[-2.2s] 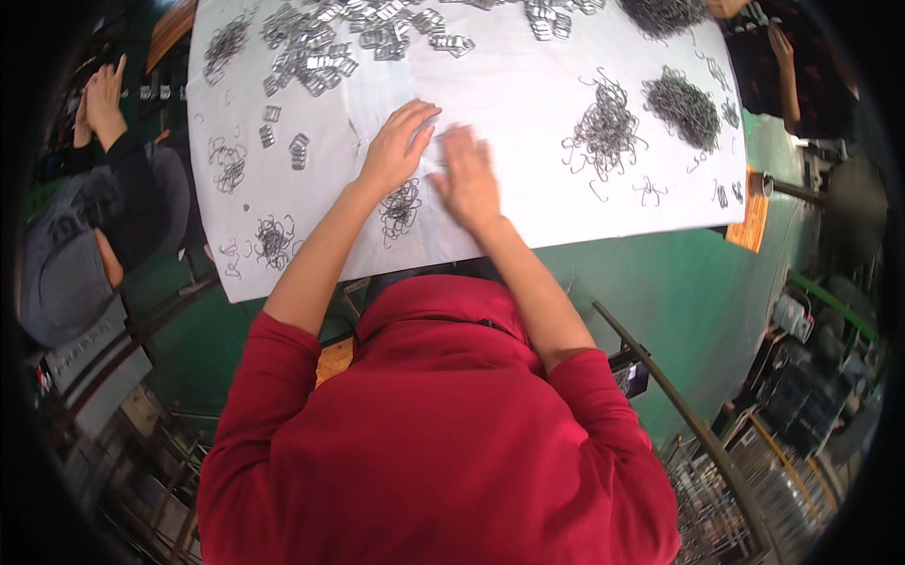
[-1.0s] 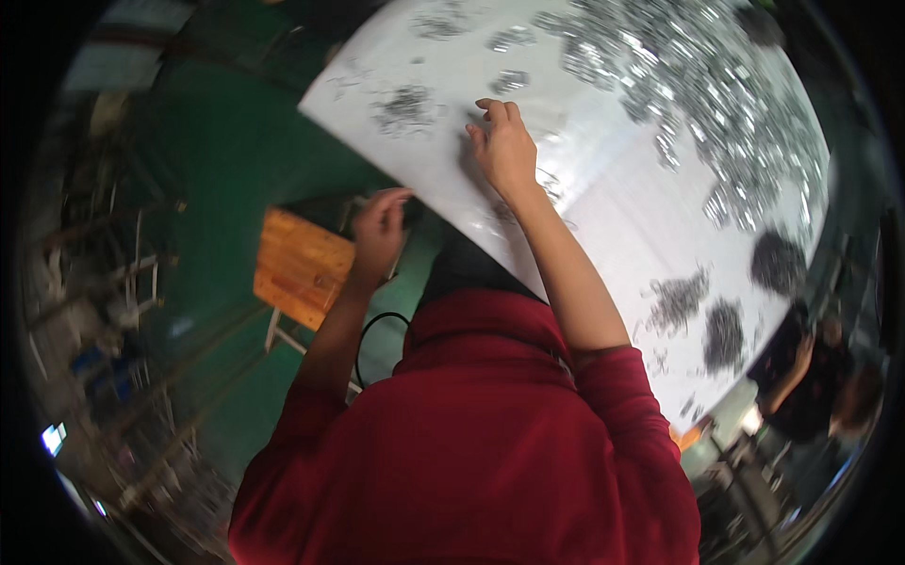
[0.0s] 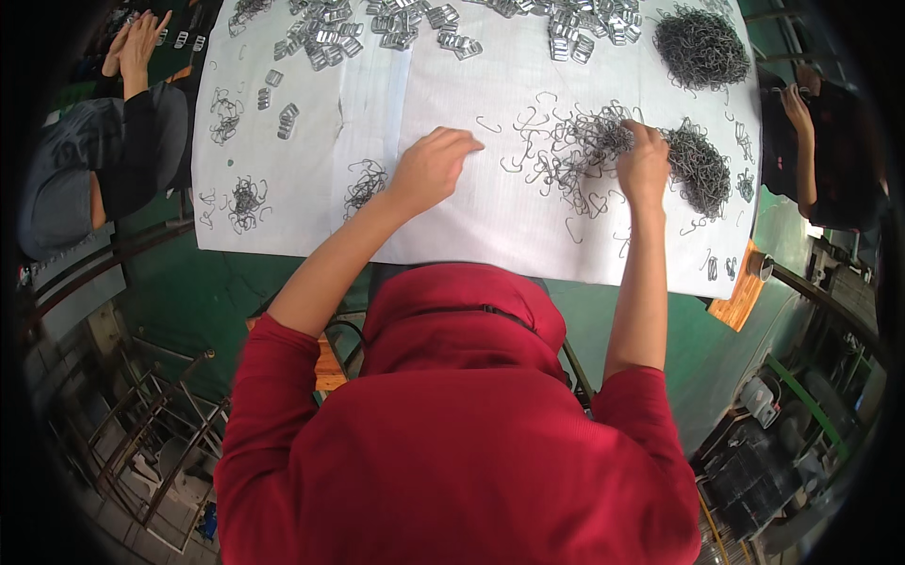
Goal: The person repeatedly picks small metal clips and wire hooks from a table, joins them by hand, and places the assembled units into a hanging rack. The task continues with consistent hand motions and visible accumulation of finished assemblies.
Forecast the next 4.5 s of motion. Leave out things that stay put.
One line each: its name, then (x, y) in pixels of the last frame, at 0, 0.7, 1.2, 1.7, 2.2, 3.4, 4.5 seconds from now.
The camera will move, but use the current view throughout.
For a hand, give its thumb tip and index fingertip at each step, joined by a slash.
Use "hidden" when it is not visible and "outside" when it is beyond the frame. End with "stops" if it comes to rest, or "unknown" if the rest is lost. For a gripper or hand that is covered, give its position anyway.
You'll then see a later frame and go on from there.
small bunch of wire hooks: hidden hidden (486, 142) (481, 153) (457, 184) (462, 177) (417, 203)
left hand: (462, 154)/(483, 144) (457, 146)/(475, 134) (474, 116)/(496, 122) (468, 125)/(493, 132) (450, 156)/(474, 165) (452, 149)/(474, 157) (405, 178)/(424, 183)
right hand: (635, 149)/(629, 122) (554, 98)/(565, 95) (557, 120)/(568, 111) (557, 153)/(563, 151) (485, 179)/(490, 175) (514, 205)/(511, 185) (554, 184)/(568, 169)

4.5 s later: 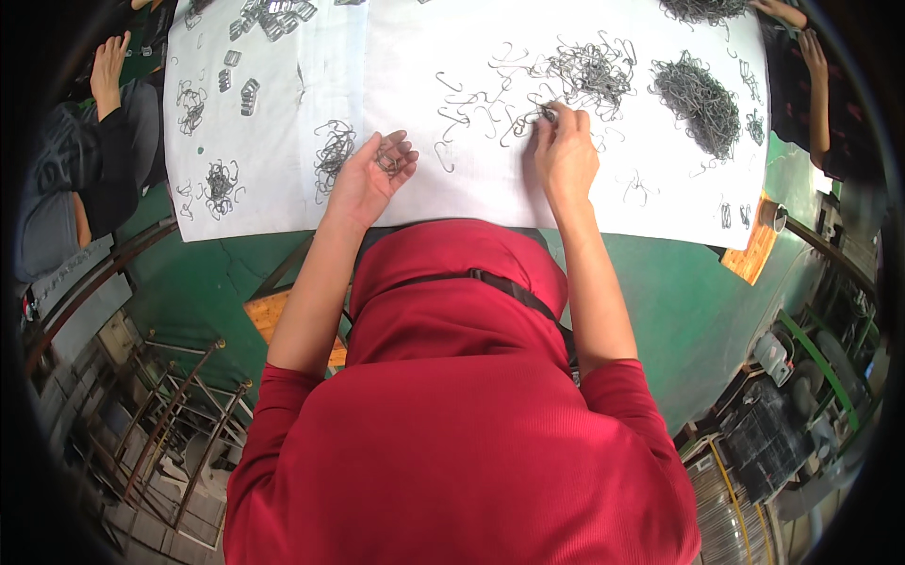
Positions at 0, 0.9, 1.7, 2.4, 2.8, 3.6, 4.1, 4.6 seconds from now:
loose pile of wire hooks: (583, 76) (583, 76) (524, 90) (574, 88) (549, 97) (560, 98) (536, 99) (536, 99)
small bunch of wire hooks: (390, 160) (411, 150) (441, 138) (336, 153) (389, 140) (454, 150) hidden hidden
left hand: (374, 135)/(397, 137) (400, 121)/(424, 127) (428, 106)/(453, 115) (320, 138)/(345, 131) (372, 116)/(400, 118) (450, 119)/(479, 130) (235, 124)/(246, 121) (213, 137)/(208, 134)
right hand: (541, 124)/(556, 107) (618, 78)/(626, 78) (534, 103)/(536, 84) (638, 80)/(631, 56) (543, 80)/(553, 80) (560, 103)/(564, 104) (528, 118)/(534, 106) (556, 131)/(555, 117)

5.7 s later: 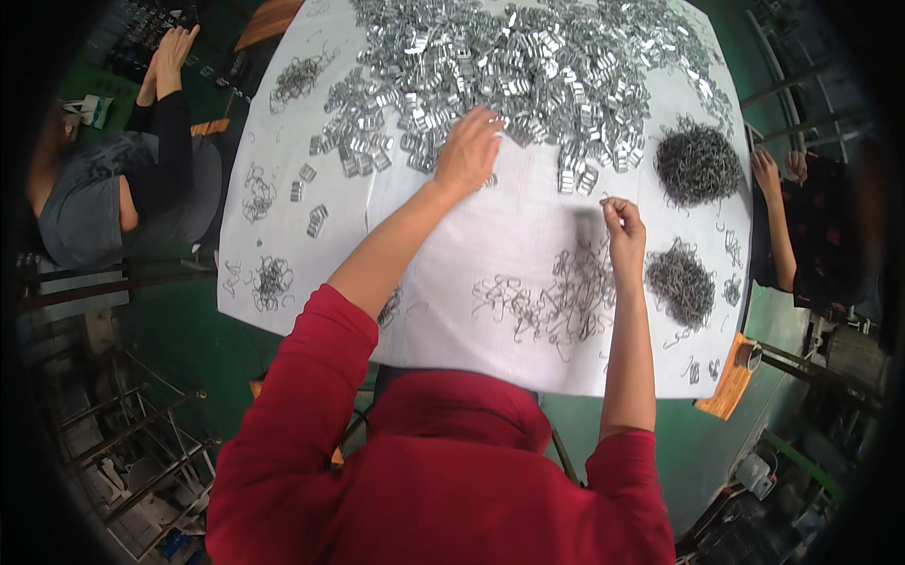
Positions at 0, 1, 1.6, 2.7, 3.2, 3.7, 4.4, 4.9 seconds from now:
bunch of silver metal clips: (474, 124) (474, 159) (483, 214) stops
slotted silver metal clip: hidden hidden (508, 263) (542, 322) (547, 329) (566, 350) (547, 372) (548, 315)
curved wire hook: hidden hidden (573, 252) (559, 328) (562, 322) (582, 344) (560, 369) (564, 303)
slotted silver metal clip: hidden hidden hidden hidden hidden hidden (520, 243) (529, 265)
left hand: (500, 142)/(506, 126) (460, 140)/(469, 129) (505, 277)/(515, 268) (531, 329)/(533, 322) (539, 342)/(542, 331) outside (524, 249)/(517, 235) (526, 261)/(526, 250)
right hand: (607, 207)/(602, 204) (498, 126)/(495, 122) (586, 245)/(580, 245) (564, 330)/(563, 330) (571, 324)/(569, 319) (594, 347)/(590, 343) (568, 368)/(565, 366) (570, 305)/(565, 303)

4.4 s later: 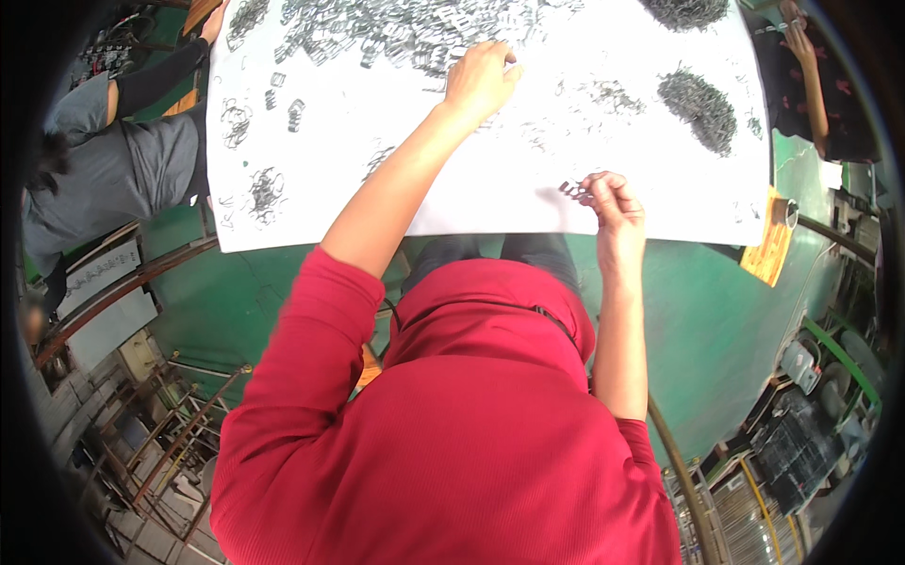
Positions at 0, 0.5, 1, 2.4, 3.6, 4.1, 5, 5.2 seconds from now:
slotted silver metal clip: (574, 191) (558, 124) (529, 117) (431, 104) (530, 96) (537, 117) (529, 99) (520, 108)
curved wire hook: (588, 185) (573, 109) (533, 93) (435, 97) hidden hidden hidden hidden
slotted silver metal clip: (509, 65) (525, 83) (520, 77) (432, 89) (548, 99) (548, 112) (542, 101) (531, 101)
curved wire hook: hidden hidden hidden (519, 103) (559, 86) (554, 99) (542, 82) (534, 80)
slotted silver metal clip: hidden hidden hidden (494, 91) (496, 91) (509, 64) (523, 69) (523, 65)
left hand: (516, 70)/(504, 59) (519, 76)/(518, 71) (514, 86)/(504, 67) (418, 97)/(413, 72) (497, 96)/(497, 77) (505, 72)/(499, 73) (510, 85)/(506, 82) (510, 79)/(504, 76)
right hand: (597, 182)/(594, 181) (581, 110)/(574, 111) (542, 96)/(538, 97) (531, 112)/(529, 106) (562, 94)/(560, 89) (555, 95)/(557, 86) (547, 83)/(560, 79) (542, 82)/(555, 77)

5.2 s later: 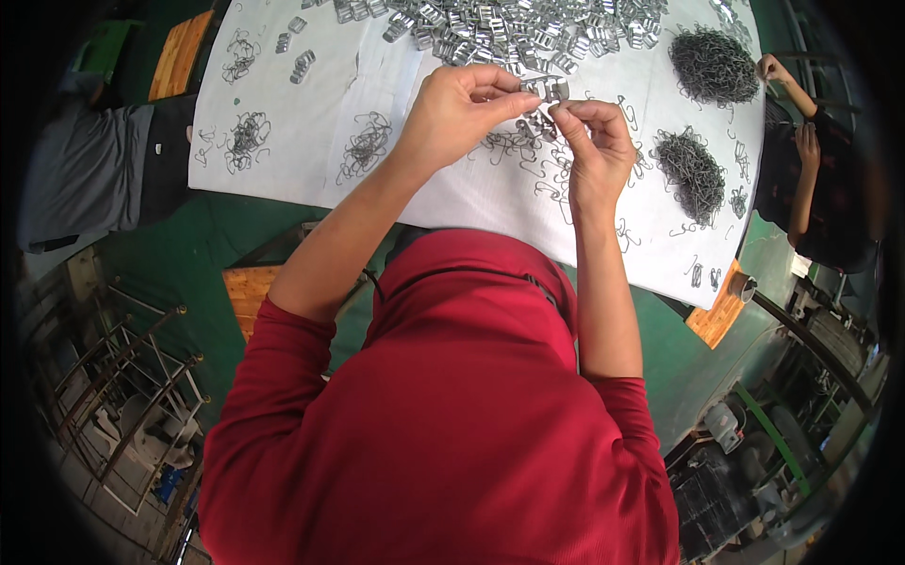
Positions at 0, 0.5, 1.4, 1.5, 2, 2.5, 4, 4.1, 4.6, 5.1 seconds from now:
slotted silver metal clip: (530, 130) (482, 96) (475, 134) (474, 139) (513, 131) (553, 125) (457, 119) (444, 120) (399, 151) (466, 142)
slotted silver metal clip: (543, 127) (492, 84) (485, 123) (484, 128) (527, 126) (571, 127) (466, 107) (455, 102) (402, 134) (481, 128)
curved wire hook: (553, 107) (497, 75) hidden hidden hidden hidden hidden hidden hidden hidden
slotted silver metal clip: (546, 89) (499, 63) (490, 104) (503, 108) (550, 123) (590, 129) (480, 91) (472, 89) (421, 110) (502, 114)
curved wire hook: hidden hidden (511, 107) (522, 103) (573, 111) (608, 110) hidden hidden hidden hidden
slotted silver metal clip: hidden hidden hidden hidden (445, 78) (459, 77) (468, 84) (458, 81) (412, 98) (491, 99)
curved wire hook: hidden hidden hidden hidden hidden hidden hidden (500, 129) (492, 133) (545, 82)
left hand: (531, 101)/(525, 95) (471, 73)/(473, 54) (458, 112)/(459, 97) (475, 118)/(474, 103) (526, 134)/(522, 117) (478, 81)/(475, 71) (453, 89)/(453, 71) (439, 86)/(443, 61) (399, 99)/(402, 79) (481, 106)/(481, 88)
right hand: (559, 112)/(573, 111) (524, 115)/(525, 108) (518, 116)/(520, 116) (530, 114)/(532, 112) (575, 121)/(576, 118) (608, 121)/(613, 116) (514, 115)/(517, 113) (503, 127)/(507, 128) (497, 128)/(497, 133) (545, 89)/(547, 87)

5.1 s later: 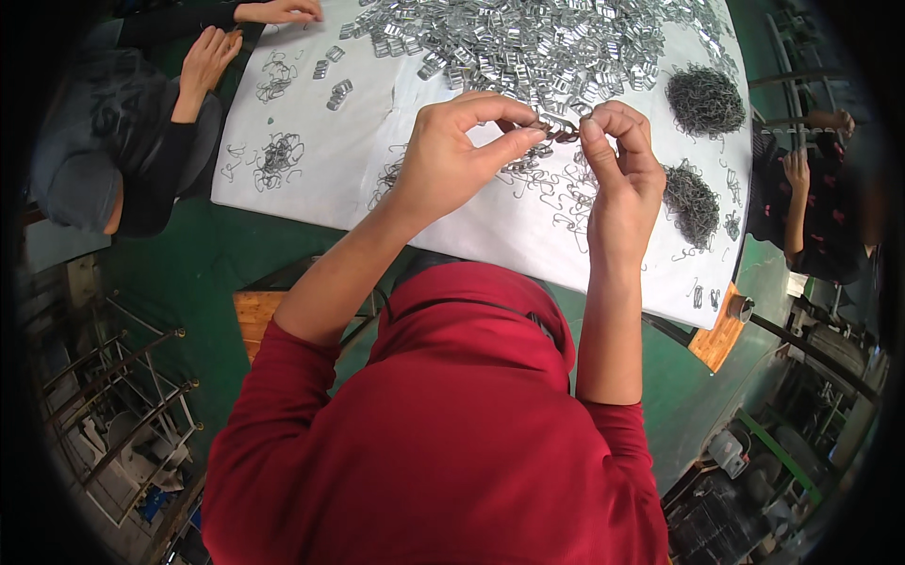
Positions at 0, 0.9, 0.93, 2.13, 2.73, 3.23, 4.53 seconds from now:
slotted silver metal clip: (518, 167) (581, 160) (579, 160) (494, 152) (459, 156) (490, 144) (521, 145)
slotted silver metal clip: (530, 155) (592, 153) (590, 154) (488, 134) (467, 131) (507, 129) (533, 131)
slotted silver metal clip: (542, 147) (605, 139) (602, 139) hidden hidden (517, 106) (548, 113)
slotted silver metal clip: (557, 129) (636, 134) (633, 136) hidden hidden hidden hidden
curved wire hook: (583, 120) (638, 121) (636, 121) hidden hidden hidden hidden
slotted silver metal clip: hidden (525, 111) (525, 107) (544, 76) (508, 69) (559, 51) (583, 96)
curved wire hook: hidden hidden hidden hidden (530, 105) (585, 37) (602, 69)
left hand: (531, 138)/(529, 124) (530, 124)/(520, 101) (532, 119)/(523, 101) (535, 76)/(554, 63) (483, 52)/(508, 31) (531, 55)/(542, 38) (557, 52)/(569, 10)
right hand: (583, 126)/(583, 124) (637, 132)/(639, 128) (633, 132)/(635, 128) (532, 138)/(534, 137) (539, 106)/(535, 101) (586, 49)/(580, 44) (599, 73)/(598, 70)

